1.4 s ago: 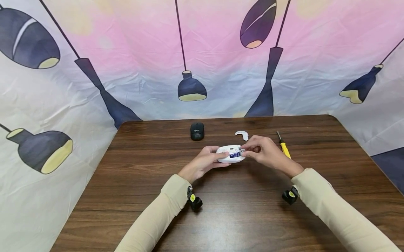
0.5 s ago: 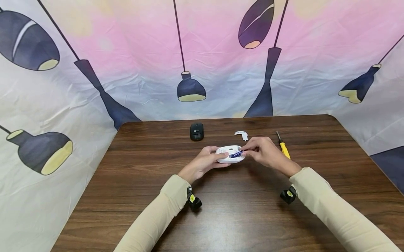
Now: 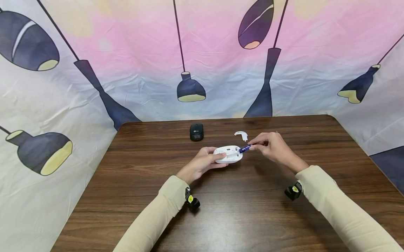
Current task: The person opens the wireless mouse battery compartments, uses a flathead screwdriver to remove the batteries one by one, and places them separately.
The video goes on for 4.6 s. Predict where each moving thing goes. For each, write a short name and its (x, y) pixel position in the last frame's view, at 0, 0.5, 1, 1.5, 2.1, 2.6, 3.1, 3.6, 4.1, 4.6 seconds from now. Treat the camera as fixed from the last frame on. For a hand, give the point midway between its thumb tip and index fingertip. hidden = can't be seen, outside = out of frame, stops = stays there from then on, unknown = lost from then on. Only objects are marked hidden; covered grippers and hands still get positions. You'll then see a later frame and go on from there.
blue AA battery: (245, 149) (254, 144) (259, 145) stops
right hand: (245, 146) (254, 142) (259, 143) (260, 146) (260, 147) (260, 147) (261, 146) (262, 144) (261, 143) (253, 139)

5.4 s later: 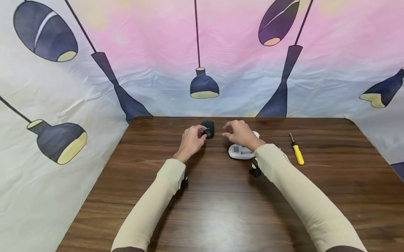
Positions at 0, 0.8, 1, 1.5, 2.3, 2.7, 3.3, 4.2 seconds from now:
black wireless mouse: (208, 130) (207, 130) (207, 132) (207, 139) (212, 154) (213, 158) (218, 166) (231, 175)
left hand: (202, 132) (199, 131) (199, 134) (200, 142) (204, 158) (205, 161) (210, 170) (223, 181)
right hand: (218, 132) (205, 132) (205, 135) (205, 144) (211, 159) (213, 163) (217, 169) (229, 179)

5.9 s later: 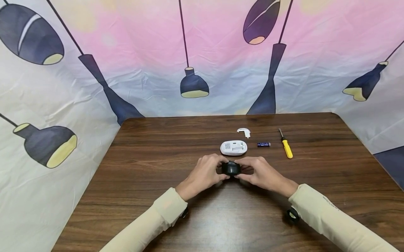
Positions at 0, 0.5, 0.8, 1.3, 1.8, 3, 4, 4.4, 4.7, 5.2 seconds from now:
black wireless mouse: (231, 169) (232, 162) (232, 161) (233, 159) (232, 158) (232, 159) (234, 162) (235, 164) (233, 162) (231, 162)
black battery cover: hidden hidden hidden (233, 149) (233, 147) (234, 148) (237, 141) (241, 137) (250, 138) (259, 151)
left hand: (224, 170) (227, 161) (226, 156) (224, 151) (223, 149) (225, 156) (227, 159) stops
right hand: (230, 170) (230, 162) (232, 156) (233, 150) (230, 149) (231, 149) (236, 142) (240, 138) (248, 138) (257, 151)

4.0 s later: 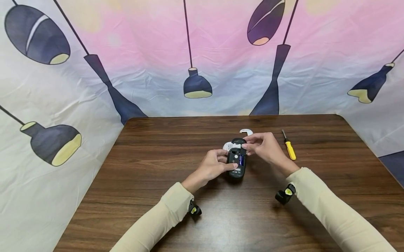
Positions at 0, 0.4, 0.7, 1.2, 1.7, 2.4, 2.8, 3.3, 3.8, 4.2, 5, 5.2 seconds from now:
black wireless mouse: (237, 163) (238, 164) (235, 163) (234, 163) (234, 163) (235, 163) (233, 161) (233, 160) (233, 160) (234, 159) (232, 156) (232, 155)
black battery cover: (240, 142) (244, 138) (253, 139) (262, 152) (260, 156) stops
yellow-handled screwdriver: (288, 145) (288, 145) (288, 145) (288, 145) (288, 145) (288, 145) (288, 145) (288, 145) (289, 144) (289, 144) (285, 130) (280, 130)
right hand: (238, 143) (243, 139) (251, 139) (260, 152) (258, 155) (257, 156) (269, 143) (285, 148) (286, 159) (289, 157) (293, 139) (290, 135)

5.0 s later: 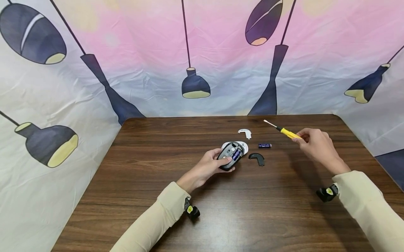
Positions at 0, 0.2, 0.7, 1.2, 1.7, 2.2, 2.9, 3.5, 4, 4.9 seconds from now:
yellow-handled screwdriver: (283, 131) (279, 130) (270, 130) (265, 133) (258, 138) (254, 139) (250, 141) (251, 142) (254, 143) (258, 146)
right hand: (291, 139) (288, 135) (280, 131) (271, 130) (265, 133) (261, 136) (255, 138) (253, 144) (262, 142) (268, 146)

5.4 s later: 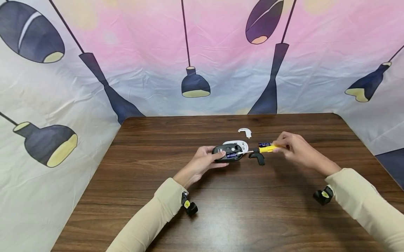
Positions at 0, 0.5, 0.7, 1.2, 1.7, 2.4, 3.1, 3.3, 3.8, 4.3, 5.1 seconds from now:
yellow-handled screwdriver: (261, 150) (261, 152) (261, 153) (261, 153) (262, 152) (282, 137) (290, 143) (290, 145) (288, 148) (288, 148) (283, 137)
right hand: (268, 148) (266, 153) (266, 154) (265, 154) (268, 153) (289, 142) (291, 155) (290, 156) (288, 159) (288, 159) (271, 150)

